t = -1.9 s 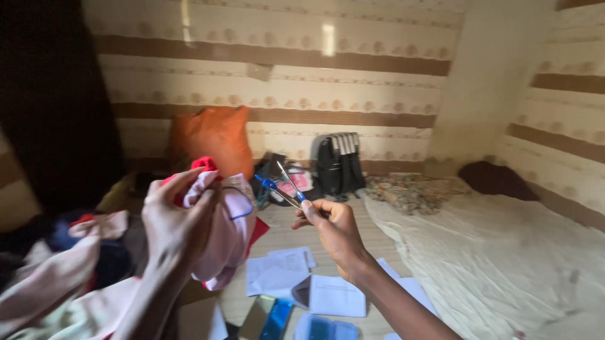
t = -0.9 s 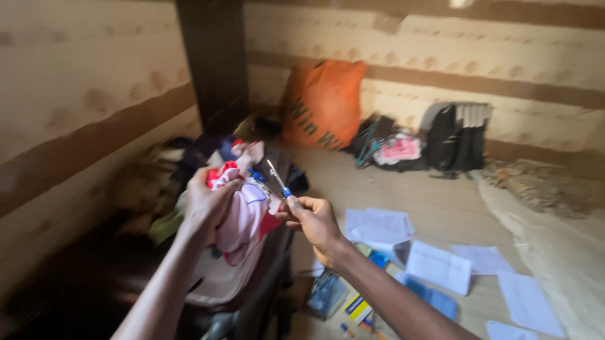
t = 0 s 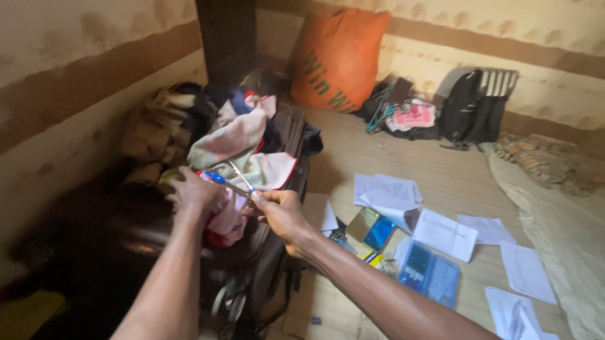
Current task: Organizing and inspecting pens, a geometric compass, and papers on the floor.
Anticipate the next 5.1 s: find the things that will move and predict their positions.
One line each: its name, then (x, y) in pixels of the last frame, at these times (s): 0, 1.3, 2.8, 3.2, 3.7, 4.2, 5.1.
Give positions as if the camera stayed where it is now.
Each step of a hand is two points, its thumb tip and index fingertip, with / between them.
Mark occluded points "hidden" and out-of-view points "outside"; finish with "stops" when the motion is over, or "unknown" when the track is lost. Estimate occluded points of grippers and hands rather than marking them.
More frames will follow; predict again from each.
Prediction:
metal drawing compass with blue head and screw clamp: (245, 179) (550, 108) (582, 112) (589, 130) outside outside (553, 130)
metal divider with blue head: (233, 187) (511, 111) (561, 114) (562, 101) (579, 122) (554, 109) (522, 100)
left hand: (216, 179)/(184, 168) (515, 102)/(508, 109) (542, 125)/(543, 126) (560, 113)/(558, 117) (577, 123)/(570, 125) (558, 109)/(555, 117) (566, 108)/(558, 119)
right hand: (255, 192)/(248, 202) (558, 134)/(532, 142) (566, 121)/(545, 124) (590, 127)/(572, 127) outside/(582, 119) (602, 108)/(580, 117) (565, 129)/(547, 124)

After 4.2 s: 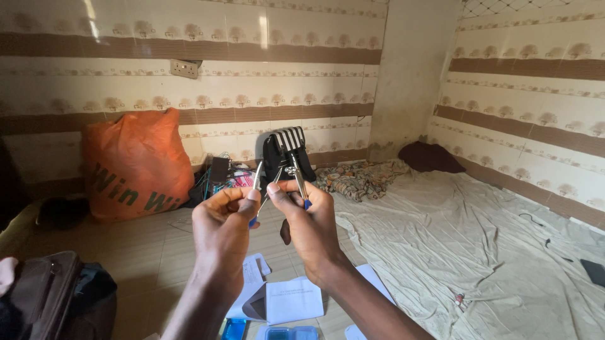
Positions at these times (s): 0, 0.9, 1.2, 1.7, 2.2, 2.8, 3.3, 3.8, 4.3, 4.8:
metal drawing compass with blue head and screw clamp: (300, 187) (260, 211) (265, 216) (265, 200) (263, 203) (261, 210) (255, 220) (254, 211) (261, 226) (286, 188)
metal divider with blue head: (255, 192) (224, 197) (225, 202) (204, 201) (216, 203) (223, 205) (222, 212) (208, 199) (222, 201) (253, 205)
left hand: (256, 191)/(261, 196) (258, 191)/(259, 200) (255, 195)/(251, 208) (232, 186)/(235, 199) (244, 189)/(251, 210) (252, 198)/(253, 216) (256, 209)/(247, 231) (235, 189)/(239, 214) (218, 215)/(229, 196) (263, 215)/(268, 225)
right hand: (272, 188)/(270, 195) (266, 207)/(256, 206) (262, 203)/(258, 205) (280, 188)/(268, 189) (275, 188)/(264, 189) (257, 219)/(252, 193) (254, 238)/(243, 219) (253, 225)/(249, 195) (256, 223)/(246, 225) (271, 192)/(261, 198)

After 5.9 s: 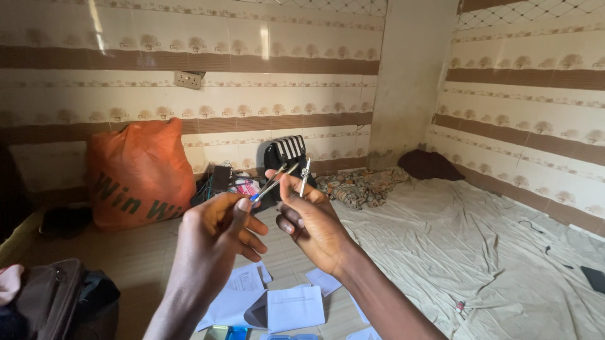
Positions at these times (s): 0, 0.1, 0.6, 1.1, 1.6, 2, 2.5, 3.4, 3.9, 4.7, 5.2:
metal drawing compass with blue head and screw clamp: (303, 184) (301, 186) (295, 189) (318, 183) (301, 197) (322, 178) (309, 190) (323, 183) (328, 184) (303, 225) (303, 232)
metal divider with blue head: (269, 187) (271, 190) (258, 197) (272, 205) (259, 199) (270, 201) (269, 200) (267, 193) (267, 195) (253, 232) (254, 243)
left hand: (251, 202)/(261, 211) (258, 206)/(269, 209) (248, 201)/(269, 210) (260, 206)/(281, 223) (249, 201)/(263, 210) (261, 203)/(266, 218) (251, 204)/(265, 214) (252, 204)/(274, 222) (250, 207)/(263, 211) (224, 237)/(228, 238) (221, 260)/(231, 253)
right hand: (283, 182)/(267, 179) (276, 185)/(265, 183) (271, 191)/(255, 189) (289, 178)/(278, 180) (266, 197)/(261, 201) (290, 174)/(283, 180) (279, 192)/(266, 188) (285, 181)/(279, 182) (288, 180)/(287, 181) (272, 236)/(282, 243) (282, 242)/(284, 249)

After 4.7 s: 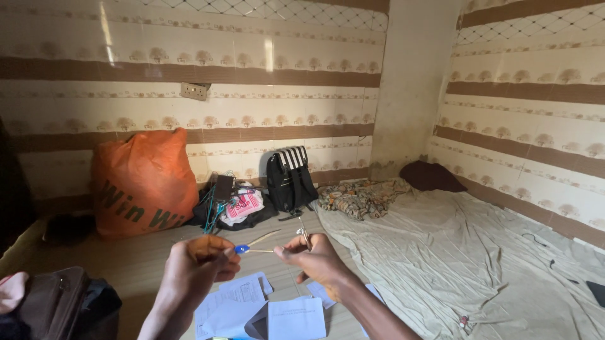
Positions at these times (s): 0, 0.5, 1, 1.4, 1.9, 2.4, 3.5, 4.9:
metal drawing compass with blue head and screw clamp: (306, 240) (306, 246) (309, 255) (307, 249) (306, 246) (307, 237) (299, 240) (308, 225)
metal divider with blue head: (257, 246) (258, 257) (263, 270) (263, 257) (263, 263) (261, 245) (261, 251) (259, 230)
left hand: (229, 250)/(232, 252) (225, 273)/(234, 266) (228, 275)/(238, 276) (237, 255)/(236, 276) (239, 249)/(239, 266) (238, 234)/(236, 251) (241, 243)/(246, 238) (225, 230)/(234, 224)
right hand: (276, 250)/(285, 257) (285, 256)/(286, 263) (288, 266)/(293, 273) (286, 255)/(290, 268) (288, 249)/(292, 261) (286, 237)/(289, 251) (273, 250)/(273, 244) (276, 230)/(276, 227)

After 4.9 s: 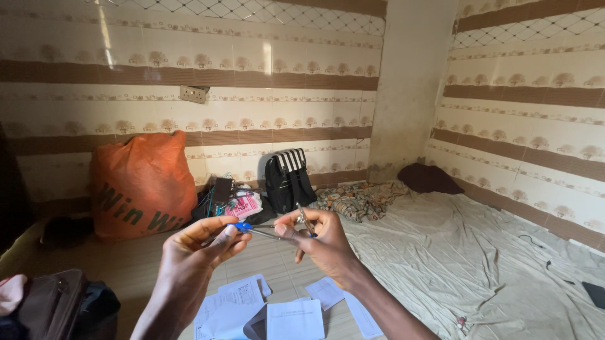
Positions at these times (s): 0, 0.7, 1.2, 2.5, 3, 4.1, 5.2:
metal drawing compass with blue head and screw clamp: (308, 225) (305, 223) (313, 217) (316, 210) (321, 209) (262, 235) (259, 248)
metal divider with blue head: (260, 229) (257, 219) (255, 218) (266, 224) (276, 229) (222, 214) (214, 214)
left hand: (227, 230)/(236, 224) (226, 222)/(234, 235) (221, 223)/(230, 235) (243, 247)/(253, 247) (256, 254)/(269, 256) (255, 219)/(256, 222) (247, 216)/(243, 216)
right hand: (277, 230)/(277, 227) (277, 226)/(276, 226) (278, 222)/(282, 198) (282, 203)/(273, 205) (287, 202)/(283, 210) (259, 221)/(258, 240) (255, 239)/(242, 242)

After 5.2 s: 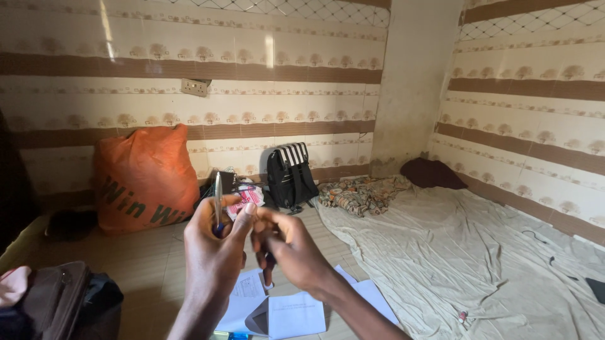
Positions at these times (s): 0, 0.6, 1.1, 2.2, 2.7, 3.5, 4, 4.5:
metal drawing compass with blue head and screw clamp: (263, 241) (278, 218) (286, 205) (269, 230) (288, 232) (283, 238) (300, 259) (298, 284)
metal divider with blue head: (218, 206) (219, 208) (245, 217) (262, 229) (281, 227) (277, 237) (293, 255) (292, 281)
left hand: (251, 208)/(247, 208) (246, 216)/(244, 226) (267, 226)/(267, 241) (272, 240)/(274, 242) (287, 241)/(284, 247) (285, 242)/(289, 250) (302, 265)/(304, 269) (298, 294)/(302, 298)
right hand: (259, 232)/(246, 235) (267, 221)/(271, 216) (280, 206)/(274, 212) (275, 228)/(263, 232) (285, 236)/(282, 239) (293, 245)/(286, 239) (309, 262)/(303, 262) (312, 298)/(306, 299)

